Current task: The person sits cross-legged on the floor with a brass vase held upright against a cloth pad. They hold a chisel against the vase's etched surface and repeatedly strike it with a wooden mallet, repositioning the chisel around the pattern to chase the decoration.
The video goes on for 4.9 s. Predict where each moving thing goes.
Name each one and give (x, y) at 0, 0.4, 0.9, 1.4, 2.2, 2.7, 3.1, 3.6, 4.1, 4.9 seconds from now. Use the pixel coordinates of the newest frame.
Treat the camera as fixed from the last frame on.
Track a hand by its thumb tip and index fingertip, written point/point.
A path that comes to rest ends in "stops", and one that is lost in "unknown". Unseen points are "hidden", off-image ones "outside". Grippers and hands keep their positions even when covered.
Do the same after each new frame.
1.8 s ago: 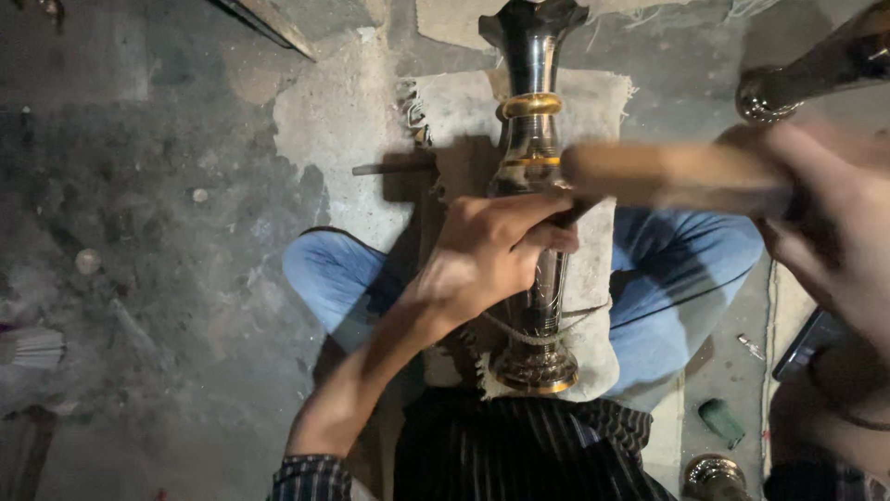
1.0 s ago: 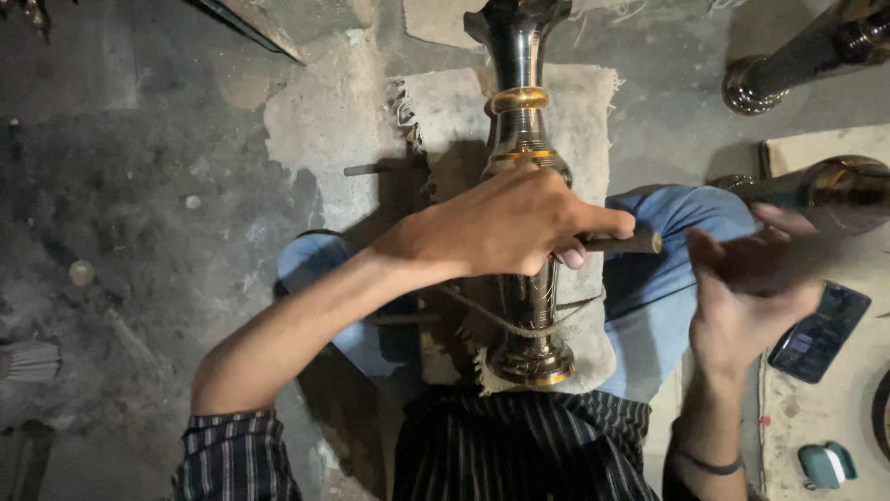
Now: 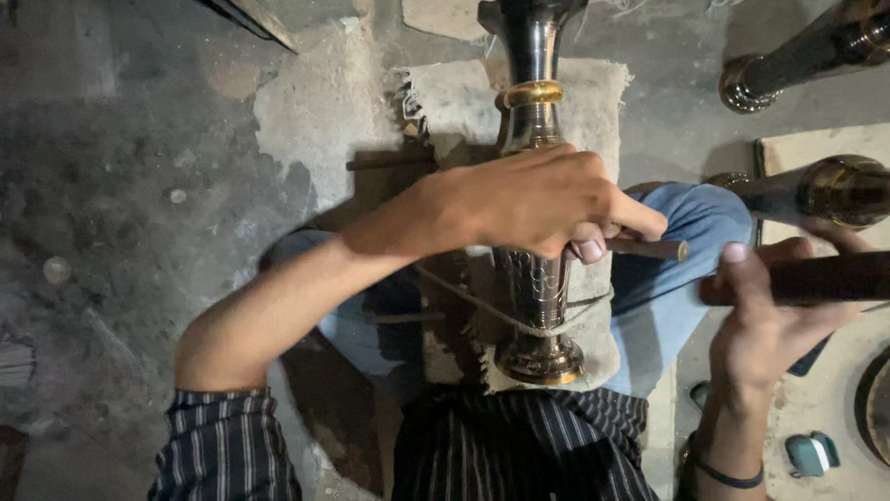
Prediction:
metal chisel: (644, 249) (602, 185) (531, 192) (558, 187) (597, 180) (632, 200) (649, 202) (654, 232) (646, 200) (529, 165)
wooden mallet stick: (807, 280) (726, 254) (761, 141) (572, 159) (690, 136) (786, 192) (725, 192) (819, 263) (760, 187) (737, 216)
left hand: (577, 232)/(664, 225) (589, 200)/(629, 179) (542, 211)/(541, 192) (547, 202)/(551, 189) (572, 200)/(601, 170) (592, 207)/(629, 189) (614, 203)/(676, 179) (599, 228)/(681, 205) (595, 205)/(655, 180) (554, 191)/(539, 182)
right hand: (751, 249)/(823, 216) (710, 273)/(739, 246) (678, 189)/(709, 170) (672, 145)/(604, 57) (734, 166)/(747, 61) (710, 194)/(781, 130) (671, 240)/(707, 210) (733, 243)/(778, 233) (740, 208)/(754, 185) (660, 209)/(693, 203)

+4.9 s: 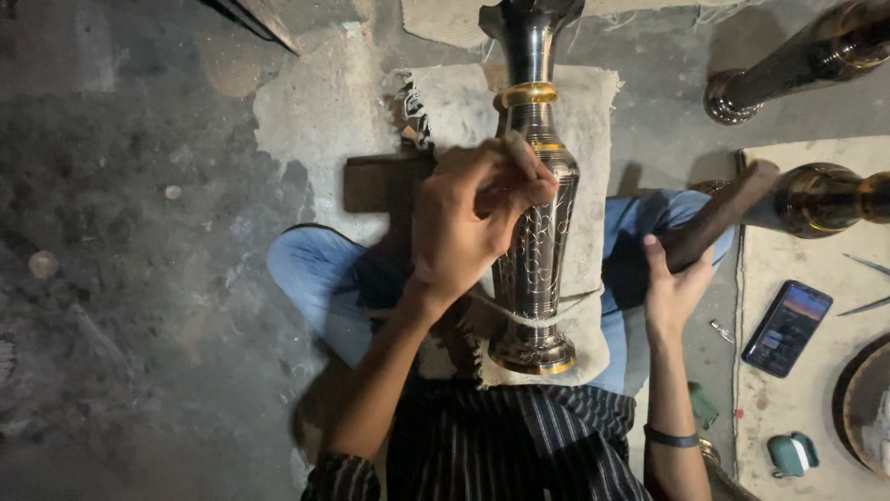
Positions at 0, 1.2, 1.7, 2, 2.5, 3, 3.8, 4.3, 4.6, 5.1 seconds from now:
metal chisel: (526, 159) (577, 155) (588, 174) (628, 184) (645, 203) (602, 164) (588, 160) (563, 170) (495, 158) (505, 165)
wooden mallet stick: (719, 217) (671, 94) (670, 153) (764, 126) (800, 210) (705, 123) (765, 78) (654, 141) (734, 205) (678, 82)
left hand: (549, 183)/(534, 176) (570, 184)/(578, 152) (577, 195)/(604, 163) (591, 195)/(642, 162) (590, 196)/(659, 170) (570, 181)/(601, 150) (562, 174)/(582, 154) (549, 180)/(557, 155) (515, 179)/(508, 160) (517, 176)/(514, 162)
right hand: (647, 210)/(678, 204) (739, 168)/(715, 100) (693, 206)/(700, 122) (670, 186)/(706, 153) (709, 202)/(794, 151) (756, 200)/(759, 119) (724, 126)/(746, 109) (719, 210)/(700, 110) (660, 192)/(700, 175) (674, 148)/(720, 103)

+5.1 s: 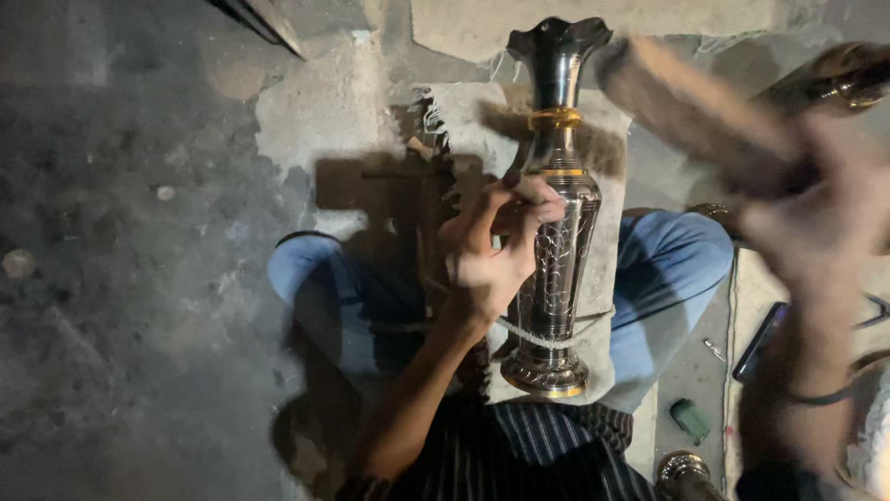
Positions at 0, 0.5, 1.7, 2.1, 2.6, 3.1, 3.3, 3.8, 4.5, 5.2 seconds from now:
metal chisel: (530, 188) (549, 186) (587, 178) (587, 184) (541, 129) (667, 235) (668, 255) (660, 244) (617, 191) (549, 171)
wooden mallet stick: (709, 118) (566, 133) (638, 127) (661, 114) (833, 172) (753, 250) (809, 244) (805, 274) (813, 156) (550, 96)
left hand: (541, 200)/(540, 186) (549, 200)/(557, 184) (559, 204)/(586, 172) (571, 214)/(582, 184) (557, 159)/(563, 130) (620, 234)/(699, 216) (606, 243)/(681, 238) (617, 219)/(683, 222) (567, 195)/(618, 176) (541, 188)/(546, 181)
right hand: (704, 183)/(750, 142) (697, 126)/(623, 50) (746, 166)/(736, 79) (720, 150)/(705, 50) (729, 230)/(770, 213) (676, 274)/(698, 265) (727, 266)/(775, 257) (732, 265)/(832, 252) (768, 245)/(807, 162) (693, 118)/(613, 19)

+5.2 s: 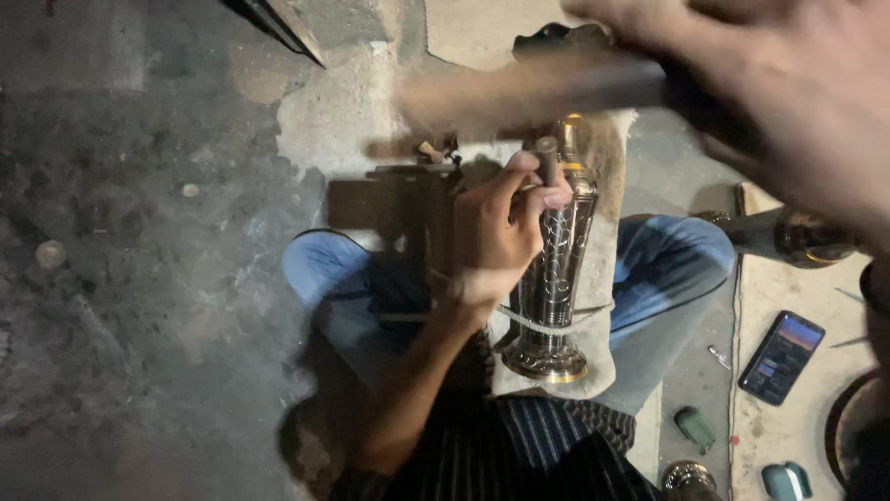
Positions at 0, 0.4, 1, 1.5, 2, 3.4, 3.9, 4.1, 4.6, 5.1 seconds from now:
metal chisel: (549, 164) (525, 190) (503, 178) (524, 177) (551, 172) (619, 212) (593, 182) (570, 179) (536, 174) (513, 179)
wooden mallet stick: (549, 92) (507, 161) (531, 73) (494, 133) (556, 130) (720, 222) (700, 157) (637, 141) (520, 133) (425, 98)
left hand: (542, 181)/(546, 173) (537, 193)/(536, 190) (534, 187)/(529, 184) (537, 193)/(541, 188) (547, 185)/(558, 171) (584, 195)/(639, 192) (555, 182)/(596, 159) (554, 175)/(578, 159) (537, 184)/(546, 179) (528, 192)/(528, 187)
right hand: (682, 112)/(605, 20) (686, 150)/(558, 49) (630, 96)/outside (616, 117)/(570, 77) (676, 106)/(599, 51) (751, 248)/(784, 210) (770, 215)/(795, 134) (729, 163)/(716, 76) (673, 130)/(596, 65) (604, 88)/(512, 48)

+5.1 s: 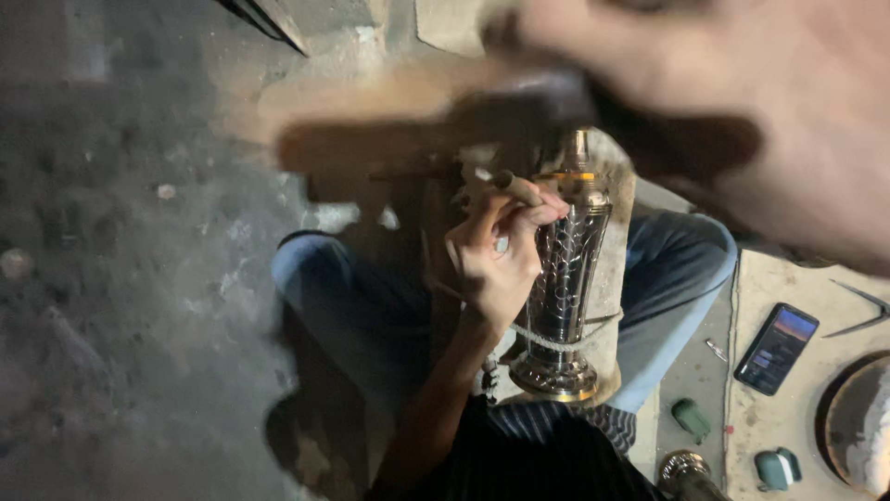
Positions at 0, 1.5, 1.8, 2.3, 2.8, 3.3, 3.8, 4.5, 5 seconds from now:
metal chisel: (521, 189) (514, 165) (530, 192) (541, 203) (547, 177) (554, 148) (657, 197) (650, 201) (612, 175)
wooden mallet stick: (431, 111) (782, 233) (808, 120) (583, 160) (560, 170) (775, 126) (712, 229) (823, 225) (747, 104)
left hand: (536, 203)/(538, 199) (551, 190)/(540, 179) (556, 208)/(550, 199) (552, 203)/(549, 198) (565, 203)/(576, 192) (569, 165)/(573, 155) (622, 196)/(661, 186) (620, 196)/(660, 182) (594, 195)/(614, 180)
right hand: (629, 101)/(530, 58) (658, 212)/(706, 199) (679, 162)/(726, 144) (733, 116)/(668, 62) (726, 120)/(626, 54) (746, 197)/(789, 124) (653, 258)/(681, 246) (767, 233)/(795, 224) (749, 162)/(787, 34)

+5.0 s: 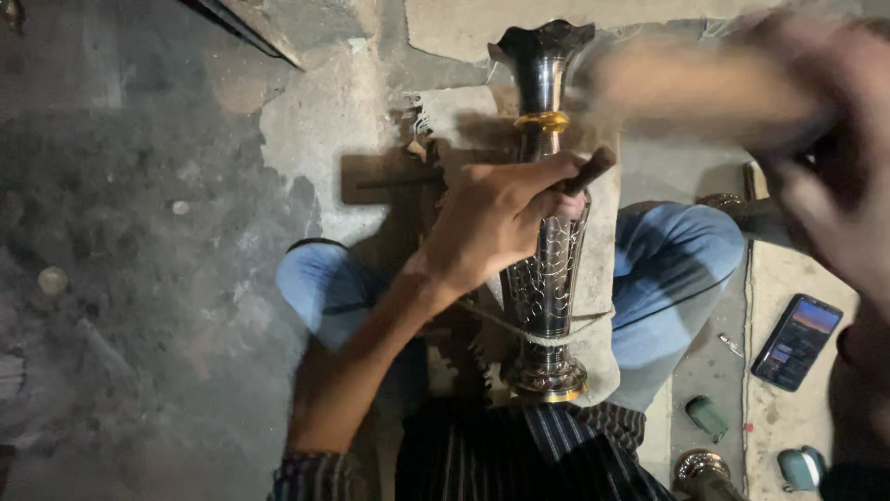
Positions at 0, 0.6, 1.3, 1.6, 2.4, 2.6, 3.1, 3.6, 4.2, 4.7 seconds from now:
metal chisel: (587, 173) (521, 197) (503, 169) (493, 153) (669, 247) (670, 245) (658, 265) (646, 257) (646, 235) (640, 223)
wooden mallet stick: (709, 95) (510, 136) (530, 235) (727, 205) (786, 237) (800, 254) (791, 316) (825, 305) (832, 273) (816, 221)
left hand: (571, 194)/(589, 178) (534, 206)/(537, 199) (501, 238)/(477, 222) (528, 187)/(520, 169) (610, 255)/(691, 230) (611, 257)/(693, 232) (614, 260)/(678, 261) (594, 244)/(672, 242) (597, 206)/(657, 213) (582, 202)/(634, 203)
right hand: (718, 154)/(742, 21) (632, 126)/(653, 89) (662, 232)/(625, 134) (656, 247)/(703, 237) (706, 274)/(764, 248) (729, 281)/(824, 256) (688, 290)/(820, 307) (722, 270)/(826, 264) (768, 254)/(829, 227) (760, 242)/(826, 182)

